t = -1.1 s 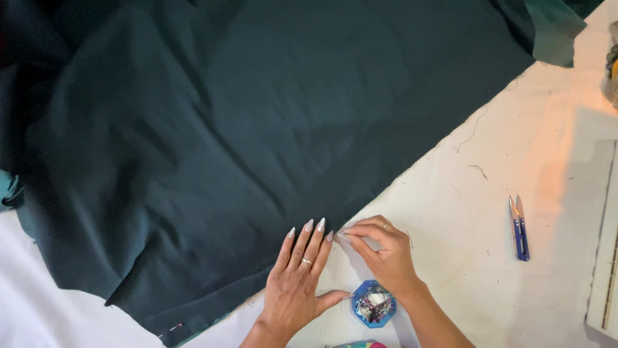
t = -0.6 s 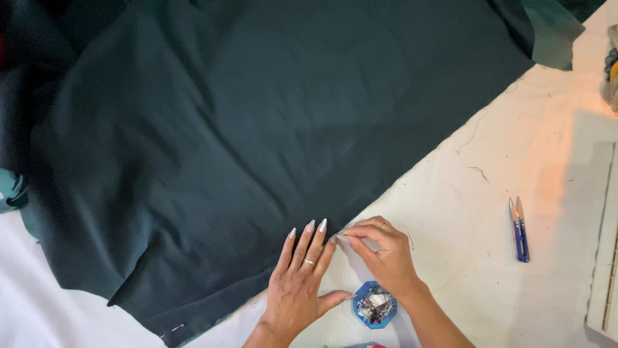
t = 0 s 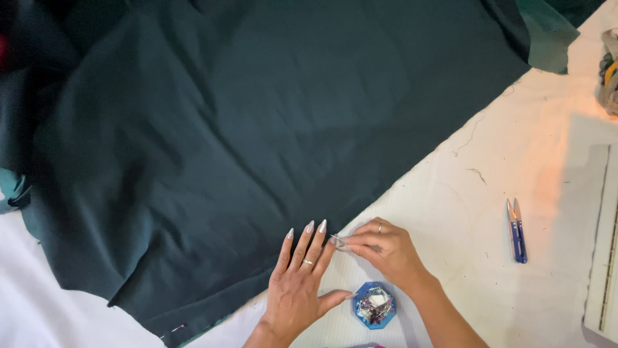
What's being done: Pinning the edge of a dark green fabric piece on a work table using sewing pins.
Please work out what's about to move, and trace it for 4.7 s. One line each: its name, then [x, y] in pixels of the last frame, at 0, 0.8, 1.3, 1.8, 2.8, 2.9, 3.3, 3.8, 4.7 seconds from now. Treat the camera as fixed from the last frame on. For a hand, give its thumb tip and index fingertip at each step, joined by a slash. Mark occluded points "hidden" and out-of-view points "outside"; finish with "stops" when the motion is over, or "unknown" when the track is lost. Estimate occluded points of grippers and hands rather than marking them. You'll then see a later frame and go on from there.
left hand: [357, 294]/[333, 238] [357, 293]/[330, 236] [357, 291]/[331, 236] [301, 315]/[316, 285] [266, 295]/[273, 285] [278, 284]/[282, 274] [296, 257]/[299, 255] [303, 251]/[314, 250] [305, 252]/[314, 247]

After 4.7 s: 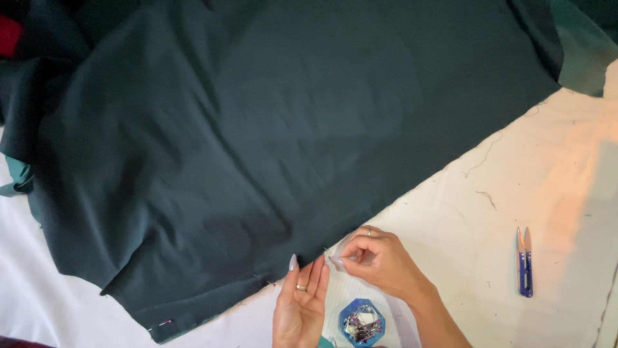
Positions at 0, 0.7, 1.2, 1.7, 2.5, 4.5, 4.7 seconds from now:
left hand: [293, 261]/[304, 256] [317, 250]/[324, 243] [322, 246]/[327, 242] [317, 248]/[324, 242] [309, 246]/[324, 246] [339, 265]/[343, 262] [351, 335]/[359, 324]
right hand: [341, 263]/[342, 262] [340, 262]/[342, 263] [336, 256]/[338, 260] [336, 254]/[336, 255] [339, 253]/[335, 251] [349, 246]/[350, 243] [363, 238]/[358, 232]

